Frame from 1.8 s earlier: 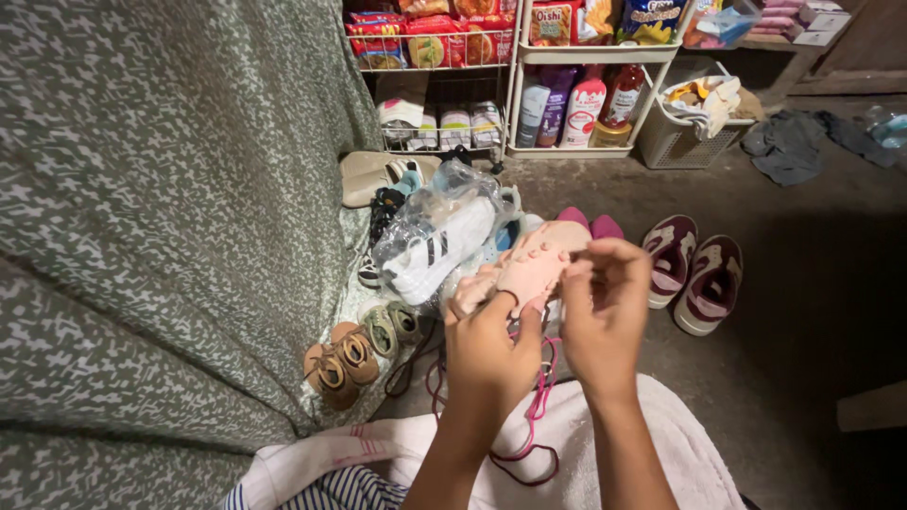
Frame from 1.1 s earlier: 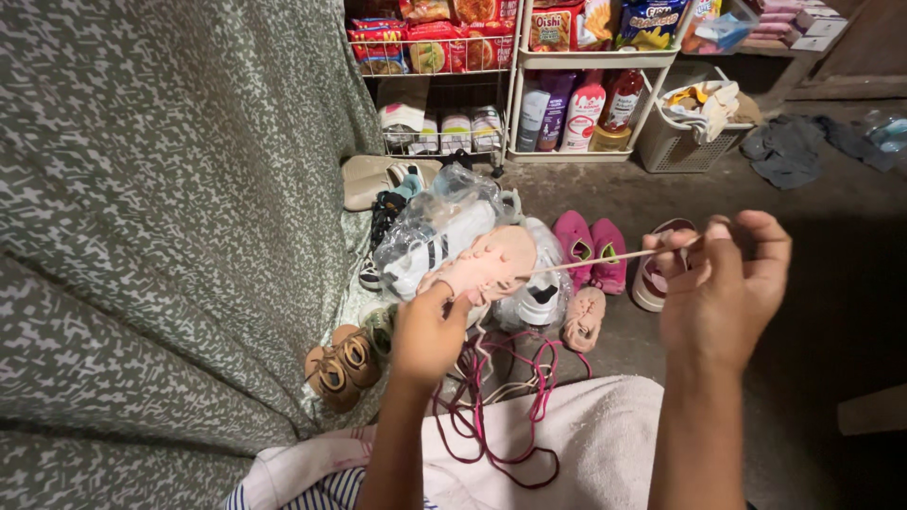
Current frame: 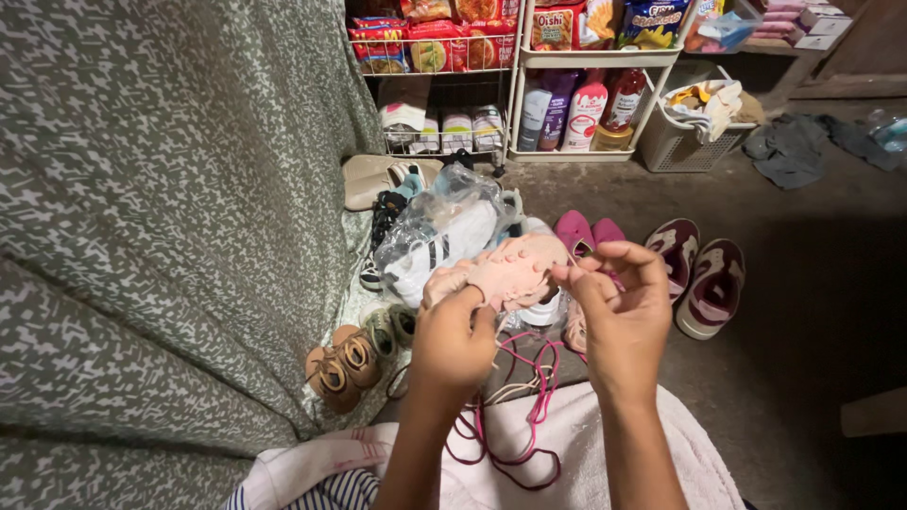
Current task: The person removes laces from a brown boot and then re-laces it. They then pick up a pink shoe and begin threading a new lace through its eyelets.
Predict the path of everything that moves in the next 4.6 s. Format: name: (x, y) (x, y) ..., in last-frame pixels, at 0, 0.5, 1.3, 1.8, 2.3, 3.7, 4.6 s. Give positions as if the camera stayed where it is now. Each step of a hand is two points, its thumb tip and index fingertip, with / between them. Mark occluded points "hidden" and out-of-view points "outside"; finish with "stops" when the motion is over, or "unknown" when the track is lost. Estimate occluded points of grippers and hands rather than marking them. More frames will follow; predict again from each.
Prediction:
small pale pink shoe: (499, 275) (514, 263) (530, 271) (523, 273) (528, 278) (515, 306) (539, 252)
pale pink shoelace: (558, 272) (565, 265) (569, 261) (569, 263) (581, 279) (668, 264) (592, 243)
left hand: (489, 303)/(484, 308) (506, 304)/(511, 300) (530, 320)/(531, 327) (529, 320)/(540, 307) (525, 323)/(536, 316) (489, 308)/(499, 306) (539, 287)/(539, 285)
right hand: (579, 270)/(604, 247) (572, 272)/(608, 258) (576, 264)/(605, 261) (574, 264)/(585, 255) (597, 268)/(596, 267) outside/(893, 195) (619, 223)/(620, 216)

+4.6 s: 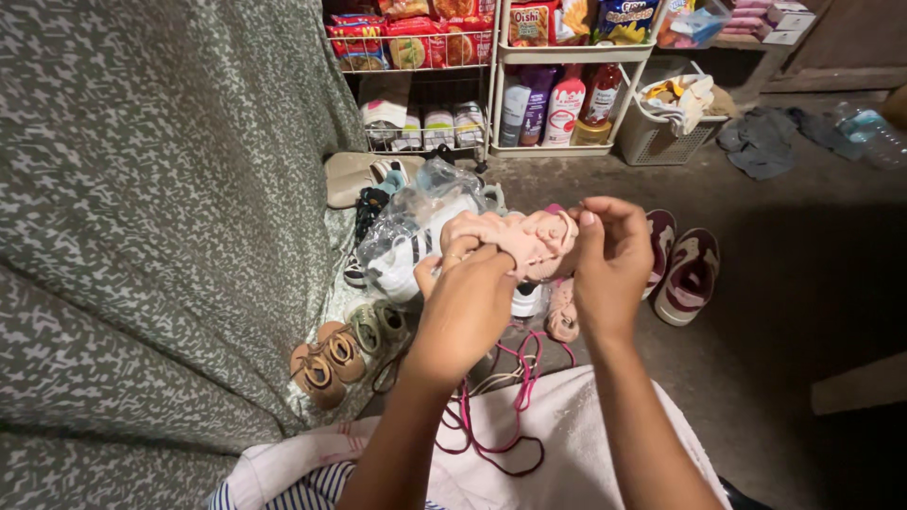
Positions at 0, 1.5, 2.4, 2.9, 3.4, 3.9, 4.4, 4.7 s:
small pale pink shoe: (513, 244) (469, 345) (505, 326) (507, 321) (502, 315) (435, 331) (409, 346) (409, 346)
pale pink shoelace: (564, 234) (593, 366) (565, 328) (568, 330) (555, 339) (513, 342) (528, 339) (543, 335)
left hand: (513, 278)/(513, 277) (488, 346)/(475, 342) (525, 331)/(523, 330) (541, 341)/(521, 361) (515, 355)/(512, 361) (450, 364)/(450, 366) (424, 366)/(422, 367) (421, 363)/(415, 366)
right hand: (589, 214)/(590, 207) (737, 320)/(754, 318) (559, 343)/(584, 329) (563, 338)/(581, 329) (576, 333)/(580, 325) (626, 324)/(628, 319) (703, 325)/(701, 326) (745, 332)/(744, 336)

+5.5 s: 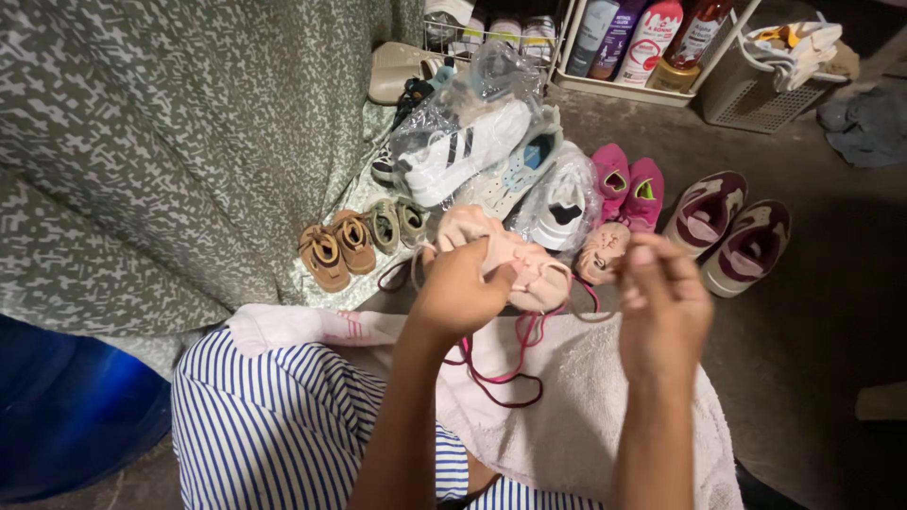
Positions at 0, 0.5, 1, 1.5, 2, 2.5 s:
small pale pink shoe: (503, 259) (510, 272) stops
pale pink shoelace: (581, 288) (560, 289) (558, 295) (561, 294) (552, 301) (543, 277)
left hand: (512, 269)/(494, 265) (518, 283)/(496, 284) (521, 284)/(497, 286) (529, 287)/(503, 291) (527, 292)/(503, 292) (525, 257)/(508, 273)
right hand: (637, 250)/(639, 239) (561, 275)/(571, 243) (562, 282)/(575, 253) (571, 284)/(586, 259) (562, 297)/(570, 290) (559, 280)/(569, 261)

